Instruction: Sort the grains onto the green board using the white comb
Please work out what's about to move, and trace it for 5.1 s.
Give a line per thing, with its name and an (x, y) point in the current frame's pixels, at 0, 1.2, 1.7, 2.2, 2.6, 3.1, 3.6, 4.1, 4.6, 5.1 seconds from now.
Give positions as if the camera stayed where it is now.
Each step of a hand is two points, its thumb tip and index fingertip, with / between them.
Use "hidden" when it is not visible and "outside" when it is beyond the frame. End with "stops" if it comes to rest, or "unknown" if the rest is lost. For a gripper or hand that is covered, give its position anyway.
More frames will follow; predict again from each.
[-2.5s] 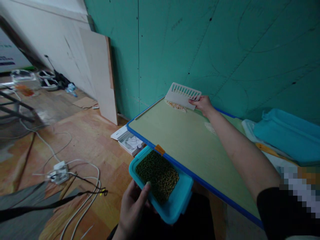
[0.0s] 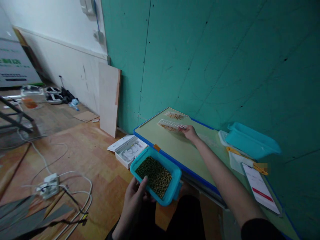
white slotted plastic comb: (172, 125) (176, 119) (168, 120) (168, 129) (167, 127) (171, 129) (177, 135) (176, 136) (176, 135) (174, 138)
small blue container of beans: (155, 175) (151, 173) (142, 169) (144, 170) (145, 170) (148, 170) (151, 170) (157, 171) (161, 173) (161, 173)
pile of mixed tan and white grains: (170, 129) (169, 138) stops
left hand: (149, 177)/(148, 178) (142, 174)/(141, 177) (132, 168)/(131, 171) (135, 171)/(134, 174) (136, 170)/(135, 172) (140, 170)/(138, 173) (143, 170)/(142, 172) (149, 170)/(147, 172) (152, 171)/(150, 173) (152, 171)/(150, 172)
right hand: (177, 128)/(177, 128) (178, 123)/(180, 124) (172, 124)/(173, 123) (173, 132)/(174, 129) (172, 130)/(171, 128) (176, 133)/(177, 132) (182, 140)/(182, 141) (182, 142)/(181, 141) stops

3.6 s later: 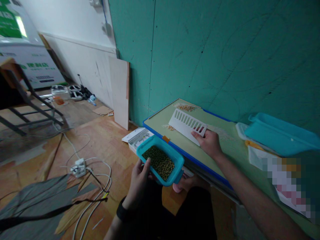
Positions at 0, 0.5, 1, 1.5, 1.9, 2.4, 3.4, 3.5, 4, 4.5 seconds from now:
white slotted plastic comb: (187, 127) (186, 128) (186, 127) (184, 129) (183, 132) (187, 133) (189, 142) (184, 144) (216, 126) (210, 131)
small blue container of beans: (160, 160) (166, 162) (169, 163) (170, 164) (166, 161) (171, 162) (165, 158) (164, 158) (167, 160) (174, 164)
left hand: (152, 159)/(151, 161) (157, 159)/(156, 162) (161, 160)/(159, 163) (161, 161)/(159, 162) (158, 157)/(155, 159) (164, 160)/(162, 162) (160, 157)/(157, 160) (158, 157)/(156, 160) (161, 158)/(159, 160) (168, 163)/(165, 163)
right hand: (192, 131)/(193, 133) (192, 133)/(191, 133) (192, 133)/(190, 132) (190, 135)/(189, 133) (190, 137)/(189, 137) (195, 137)/(194, 138) (197, 150)/(194, 149) (192, 152)/(189, 149) (221, 130)/(221, 130) (215, 135)/(215, 135)

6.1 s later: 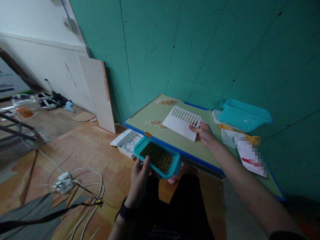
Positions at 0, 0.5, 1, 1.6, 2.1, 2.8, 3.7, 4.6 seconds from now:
white slotted plastic comb: (182, 123) (178, 123) (176, 125) (174, 127) (176, 133) (188, 122) (186, 122) (178, 125)
right hand: (187, 127)/(190, 125) (184, 126)/(186, 126) (182, 128)/(184, 128) (181, 130)/(182, 131) (184, 137)/(184, 136) (194, 125)/(196, 124) (192, 126)/(194, 125) (186, 128)/(187, 128)

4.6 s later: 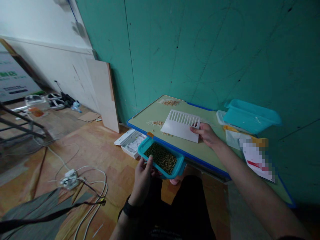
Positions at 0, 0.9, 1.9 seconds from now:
white slotted plastic comb: (181, 125) (203, 140) (183, 135)
small blue container of beans: (161, 157) (161, 157) (151, 154)
left hand: (153, 156)/(152, 159) (153, 156)/(153, 159) (144, 153)/(144, 157)
right hand: (189, 128)/(190, 128) (210, 144)/(210, 142) (188, 140)/(189, 139)

